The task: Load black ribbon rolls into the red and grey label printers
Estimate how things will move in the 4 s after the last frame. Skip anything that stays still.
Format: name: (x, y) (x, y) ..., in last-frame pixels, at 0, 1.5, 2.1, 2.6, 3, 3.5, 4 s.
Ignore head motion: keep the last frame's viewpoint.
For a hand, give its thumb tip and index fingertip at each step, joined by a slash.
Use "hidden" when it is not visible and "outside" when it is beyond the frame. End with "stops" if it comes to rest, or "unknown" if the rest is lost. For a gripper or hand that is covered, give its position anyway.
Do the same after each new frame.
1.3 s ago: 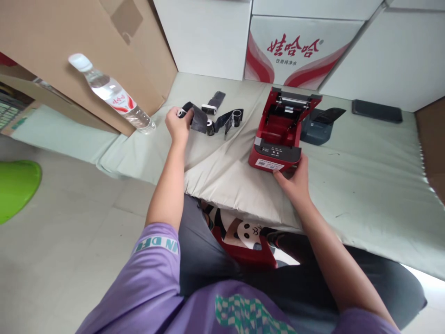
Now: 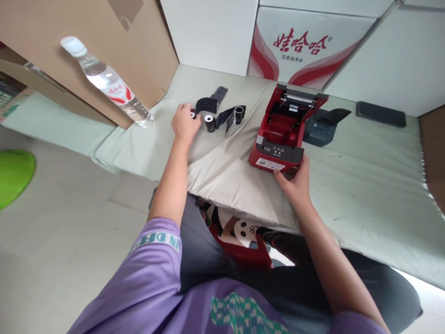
red label printer: (282, 135) (281, 137) (279, 143) (283, 140) stops
black ribbon roll with glossy printed tail: (210, 122) (242, 113) (260, 115) (276, 116) (283, 134) (276, 134) (278, 139)
left hand: (201, 117)/(197, 113) (259, 109)/(254, 96) unknown
right hand: (273, 171)/(291, 152) (270, 171)/(290, 151) (283, 171)/(301, 155) (283, 169)/(299, 153) (284, 168)/(298, 152) (285, 166)/(295, 152) (298, 156)/(306, 147)

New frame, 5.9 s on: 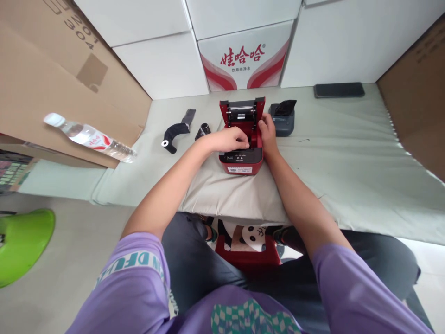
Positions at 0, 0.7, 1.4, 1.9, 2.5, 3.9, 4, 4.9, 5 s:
left hand: (248, 146)/(243, 152) (242, 131)/(243, 133) (240, 133)/(238, 139) (235, 138)/(240, 144) (232, 149)/(240, 151) (227, 146)/(231, 141) (226, 146)/(231, 143) (222, 149)/(231, 145) (229, 160)/(229, 140)

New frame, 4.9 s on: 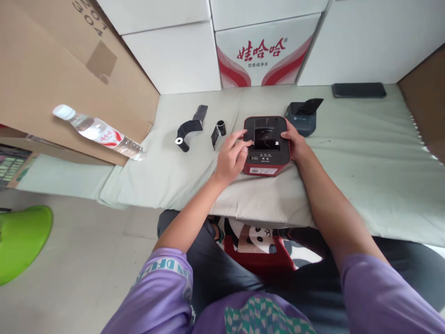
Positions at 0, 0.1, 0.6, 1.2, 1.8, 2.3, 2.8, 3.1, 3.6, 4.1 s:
red label printer: (267, 147) (268, 145) (267, 125) (264, 99) stops
small grey label printer: (302, 119) (302, 119) (302, 119) (302, 119) (301, 115) (270, 153) (266, 159) stops
left hand: (246, 148)/(252, 144) (253, 160)/(250, 140) (257, 148)/(253, 120) (258, 113)/(250, 94) (252, 140)/(252, 120) (250, 154)/(256, 140) (247, 161)/(254, 149) (245, 163)/(253, 153) (241, 166)/(253, 154) (245, 169)/(251, 151)
right hand: (278, 131)/(272, 121) (278, 129)/(278, 120) (262, 146)/(279, 118) (261, 111)/(272, 93) (284, 130)/(315, 109) (257, 162)/(290, 136) (257, 176)/(285, 148) (262, 181)/(282, 153) (260, 177)/(281, 149) (260, 176)/(283, 149)

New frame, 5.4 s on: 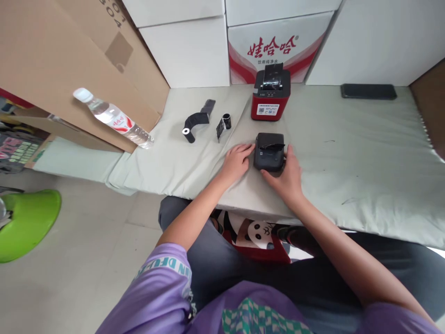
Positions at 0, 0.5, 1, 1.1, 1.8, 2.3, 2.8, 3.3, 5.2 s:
black ribbon roll with long curved tail: (188, 135) (188, 135) (188, 135) (188, 135) (188, 135) (188, 135) (188, 135) (188, 135) (269, 123)
black ribbon roll with short tail: hidden hidden hidden hidden (271, 144) (271, 144) (270, 142) (266, 142) (204, 136)
left hand: (243, 159)/(255, 145) (244, 158)/(254, 145) (244, 158)/(254, 145) (244, 158)/(254, 145) (245, 158)/(254, 145) (246, 157)/(255, 145) (247, 157)/(255, 145) (246, 157)/(256, 145) (252, 158)/(255, 160)
right hand: (262, 171)/(287, 144) (262, 171)/(285, 145) (263, 172)/(283, 147) (263, 172)/(282, 149) (275, 156)/(283, 135) (280, 130)/(288, 114) (268, 144)/(267, 141) (268, 143)/(266, 138) (265, 130)/(266, 117)

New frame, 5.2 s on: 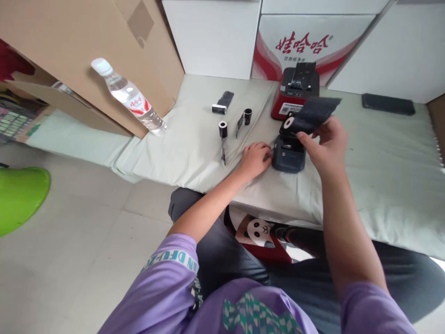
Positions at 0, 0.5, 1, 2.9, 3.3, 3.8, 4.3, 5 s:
red label printer: (296, 93) (296, 93) (296, 93) (296, 93) (296, 93) (296, 93) (298, 94) (303, 143)
small grey label printer: (289, 153) (289, 153) (289, 153) (289, 153) (316, 135) (333, 107) (338, 118) (338, 118)
black ribbon roll with long curved tail: (296, 124) (293, 142) (293, 141) (293, 141) (323, 128) hidden hidden hidden
left hand: (269, 158)/(271, 160) (267, 158)/(270, 161) (267, 159)/(270, 161) (264, 157)/(277, 138) (262, 155)/(273, 139) (263, 157)/(273, 143) (286, 88)/(287, 89) (281, 148)/(285, 131)
right hand: (293, 131)/(293, 117) (296, 145)/(293, 135) (303, 139)/(289, 131) (295, 148)/(306, 135) (294, 145)/(340, 122) (315, 113)/(362, 84) (286, 107)/(306, 92) (289, 165)/(312, 144)

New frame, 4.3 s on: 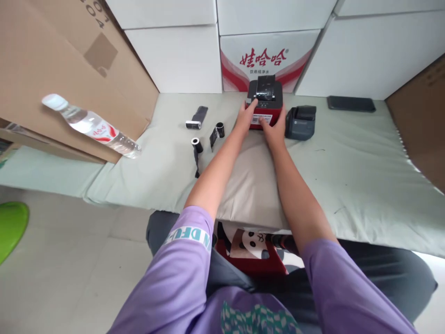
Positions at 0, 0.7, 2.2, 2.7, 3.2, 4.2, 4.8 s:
red label printer: (264, 104) (269, 153) (270, 148) (270, 148) stops
left hand: (255, 99)/(256, 99) (253, 158)/(255, 141) (248, 148)/(249, 138) (251, 157)/(248, 138) (251, 153)/(249, 138) (249, 141)/(250, 135) (249, 144)/(249, 137)
right hand: (256, 116)/(273, 100) (263, 174)/(282, 151) (263, 179)/(285, 153) (262, 179)/(283, 153) unknown

